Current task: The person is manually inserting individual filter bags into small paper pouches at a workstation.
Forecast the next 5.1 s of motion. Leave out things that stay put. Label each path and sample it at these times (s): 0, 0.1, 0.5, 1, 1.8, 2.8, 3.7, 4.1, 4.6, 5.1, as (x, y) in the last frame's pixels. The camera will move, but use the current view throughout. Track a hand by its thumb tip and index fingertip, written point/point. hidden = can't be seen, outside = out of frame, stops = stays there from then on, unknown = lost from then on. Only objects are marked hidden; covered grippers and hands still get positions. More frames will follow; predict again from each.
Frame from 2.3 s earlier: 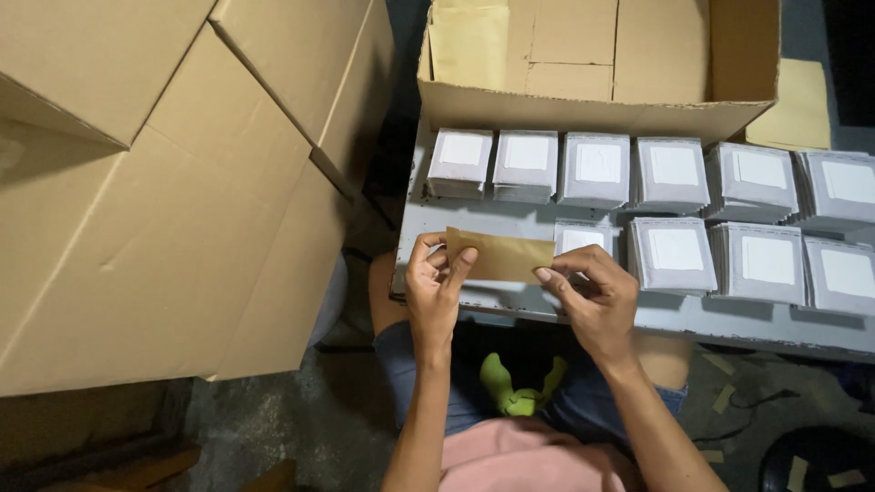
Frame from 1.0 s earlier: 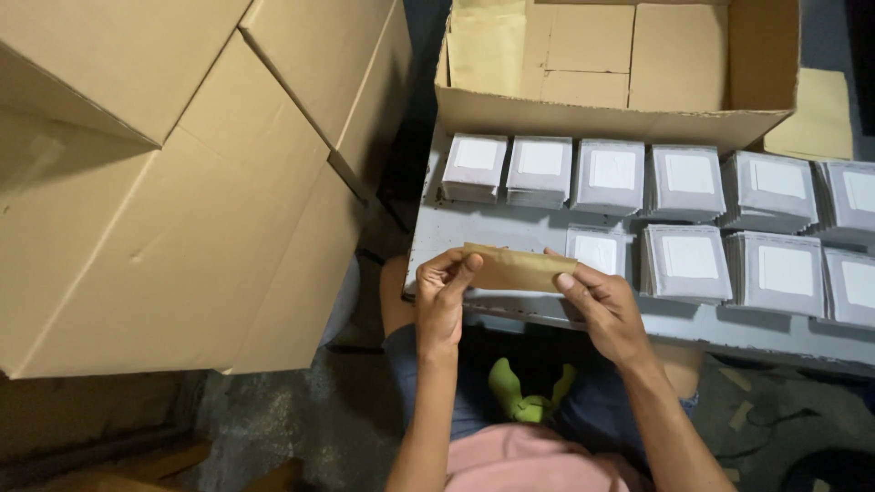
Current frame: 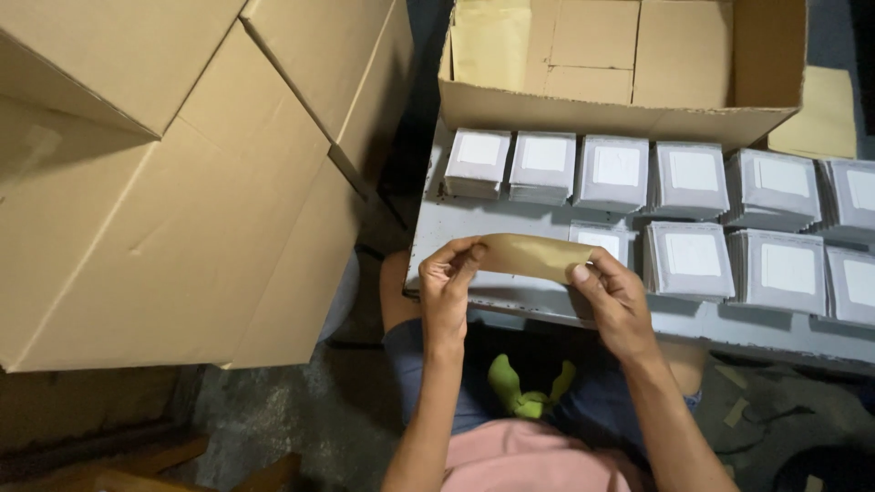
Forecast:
brown paper pouch: (533, 257) (532, 258) (507, 241) (459, 227) (455, 236) (487, 238) (489, 236) (515, 247) (565, 234) (504, 232)
white filter bag: (600, 245) (600, 245) (600, 245) (595, 242) (563, 294) (554, 255) hidden hidden hidden hidden
left hand: (481, 248)/(484, 242) (478, 248)/(483, 241) (507, 268)/(455, 202) (442, 227)/(412, 203) (440, 241)/(413, 210) (491, 236)/(449, 206) (490, 233)/(463, 212) (477, 241)/(494, 220) (516, 254)/(515, 240) (469, 236)/(475, 223)
right hand: (584, 266)/(567, 252) (581, 272)/(564, 258) (526, 302)/(522, 256) (567, 282)/(571, 244) (575, 306)/(569, 284) (547, 256)/(557, 252) (544, 263)/(554, 227) (539, 259)/(544, 243) (608, 227)/(595, 231) (533, 259)/(538, 245)

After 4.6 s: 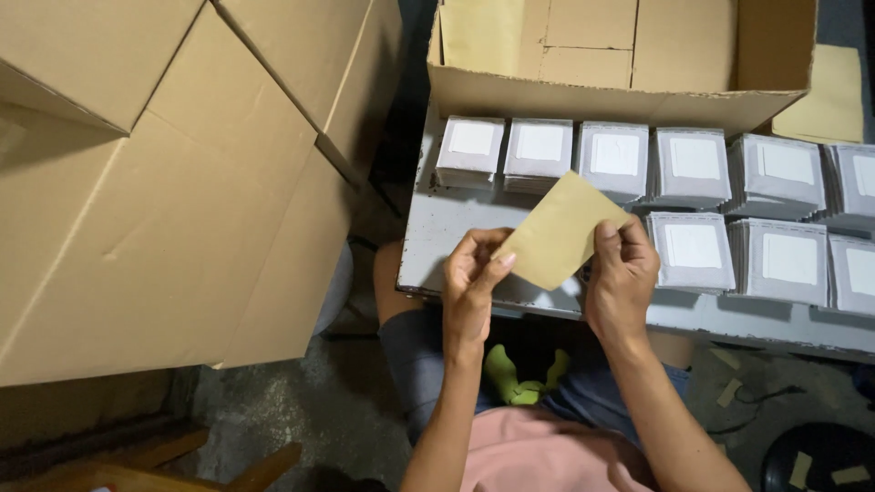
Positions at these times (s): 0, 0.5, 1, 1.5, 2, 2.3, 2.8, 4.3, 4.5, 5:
brown paper pouch: (562, 230) (498, 230) (514, 228) (538, 269) (531, 253) (535, 246) (546, 251) (483, 32) (481, 37) (479, 48)
left hand: (512, 253)/(510, 237) (461, 234)/(468, 219) (486, 231)/(492, 215) (527, 235)/(520, 218) (513, 232)/(524, 233) (481, 241)/(505, 230) (531, 259)/(528, 229) (430, 29)/outside (432, 44)/outside (430, 48)/(439, 11)
right hand: (607, 221)/(594, 226) (529, 256)/(534, 242) (558, 229)/(546, 221) (550, 260)/(566, 199) (549, 249)/(554, 243) (553, 242)/(560, 241) (558, 226)/(560, 242) (532, 6)/outside (532, 13)/outside (520, 34)/(514, 13)

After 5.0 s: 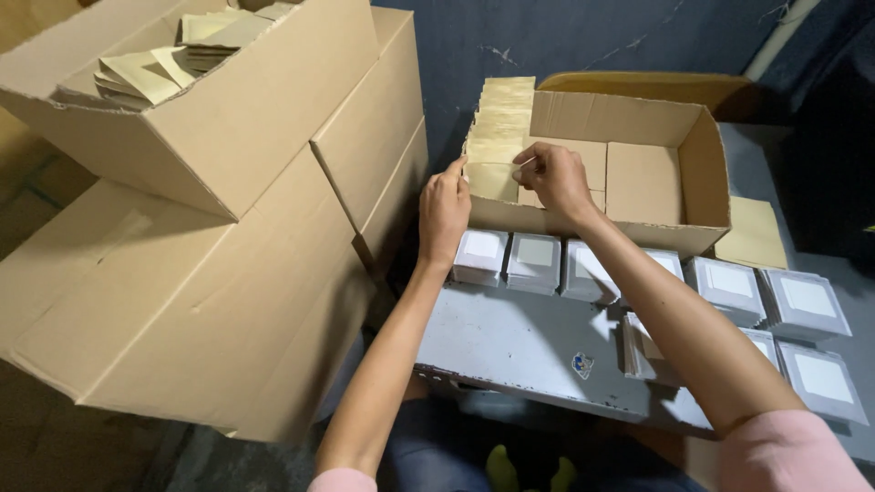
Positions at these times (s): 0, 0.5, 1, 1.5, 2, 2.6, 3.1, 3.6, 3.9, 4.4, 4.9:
brown paper pouch: (753, 234) (753, 234) (753, 234) (753, 234) (748, 220) (819, 193) (544, 312) (530, 314) (529, 312) (521, 328) (520, 312)
left hand: (458, 180)/(466, 159) (462, 190)/(467, 164) (483, 271)/(479, 248) (510, 312)/(510, 298) (514, 314)/(514, 301) (515, 315)/(516, 304) (511, 310)/(512, 312) (493, 297)/(500, 314) (517, 304)/(501, 297) (510, 314)/(503, 313) (501, 304)/(497, 310)
right hand: (520, 176)/(516, 163) (532, 174)/(529, 154) (751, 177)/(750, 166) (734, 253)/(745, 234) (760, 243)/(756, 235) (864, 210)/(870, 200) (594, 311)/(596, 299) (573, 313)/(577, 296) (560, 322)/(582, 290) (538, 326)/(542, 319) (545, 323)/(550, 316)

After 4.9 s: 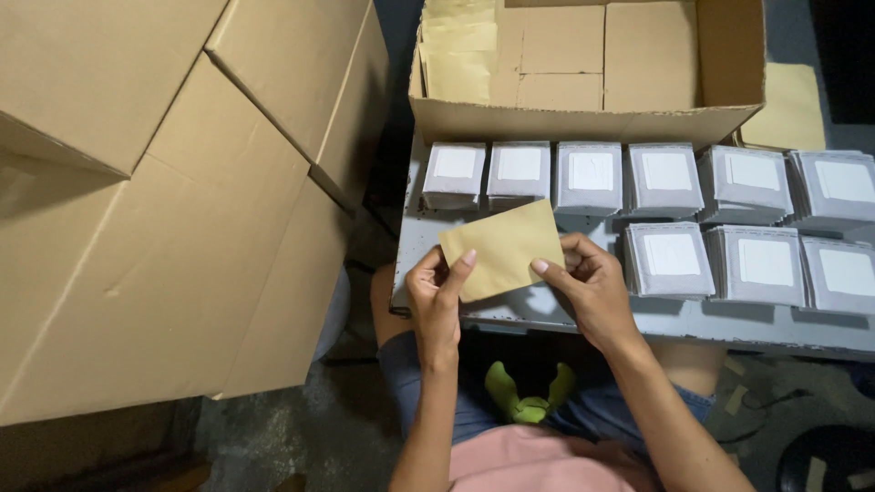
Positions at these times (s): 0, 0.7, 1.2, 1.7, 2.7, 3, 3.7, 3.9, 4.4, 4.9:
brown paper pouch: (502, 250) (498, 244) (501, 239) (496, 247) (493, 256) (509, 252) (501, 252) (499, 258) (514, 252) (529, 244)
left hand: (476, 250)/(472, 256) (457, 250)/(426, 225) (471, 245)/(459, 240) (444, 243)/(451, 243) (439, 251)/(447, 247) (471, 248)/(463, 242) (448, 253)/(452, 250) (445, 248)/(454, 245) (459, 249)/(456, 239) (472, 251)/(468, 249)
right hand: (532, 263)/(538, 254) (571, 243)/(570, 214) (548, 253)/(566, 226) (540, 262)/(556, 250) (532, 269)/(539, 258) (538, 266)/(541, 266) (544, 261)/(533, 265) (535, 271)/(526, 273) (561, 251)/(540, 249) (588, 242)/(564, 233)

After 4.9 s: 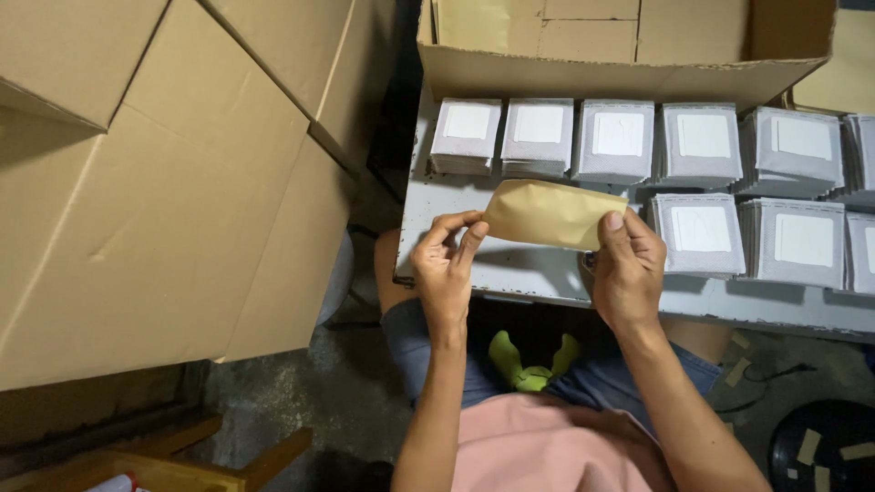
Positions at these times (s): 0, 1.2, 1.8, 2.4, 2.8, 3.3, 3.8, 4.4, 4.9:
brown paper pouch: (554, 215) (475, 228) (484, 230) (489, 229) (462, 216) (467, 213) (480, 215) (471, 215) (493, 222)
white filter bag: (700, 231) (700, 231) (701, 235) (801, 239) (585, 219) (562, 227) (560, 227) (553, 231) (554, 242)
left hand: (486, 220)/(481, 216) (498, 228)/(420, 203) (493, 233)/(430, 203) (497, 233)/(436, 204) (487, 211)/(397, 209) (485, 207)/(414, 199) (497, 209)/(418, 196) (486, 211)/(420, 198) (515, 217)/(431, 195)
right hand: (615, 212)/(588, 202) (539, 273)/(535, 253) (701, 294)/(696, 245) (857, 269)/(848, 257) (588, 236)/(607, 212) (550, 233)/(568, 227) (555, 230)/(564, 222) (559, 237)/(565, 229) (550, 246)/(556, 233)

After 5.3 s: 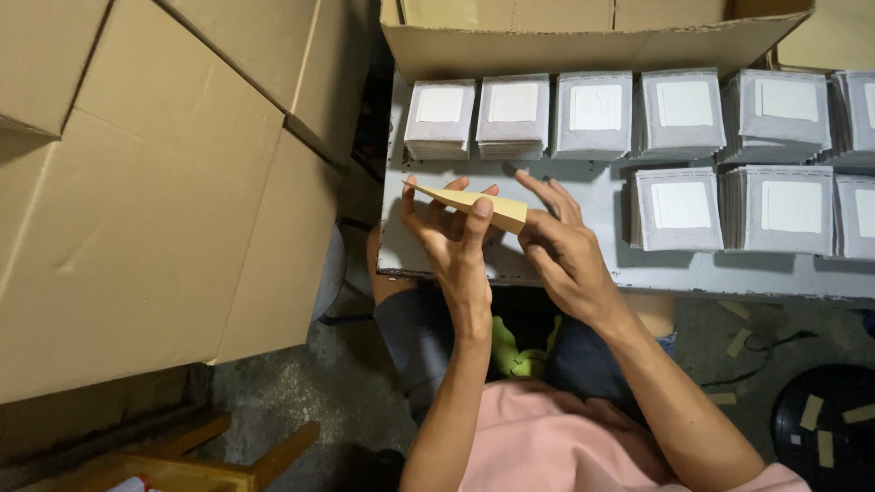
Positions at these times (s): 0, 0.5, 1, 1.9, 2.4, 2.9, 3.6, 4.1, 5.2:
brown paper pouch: (470, 206) (494, 198) (517, 242) (492, 198) (518, 219) (535, 225) outside outside outside
left hand: (489, 198)/(410, 182) (450, 207)/(446, 199) (535, 284)/(509, 276) (455, 190)/(470, 202) (485, 197)/(493, 210) (512, 270)/(491, 244) (367, 21)/outside outside (370, 61)/(354, 5)
right hand: (524, 233)/(500, 218) (556, 218)/(559, 188) (542, 219)/(555, 170) (531, 222)/(526, 193) (534, 212)/(534, 185) (562, 198)/(559, 189) outside outside outside

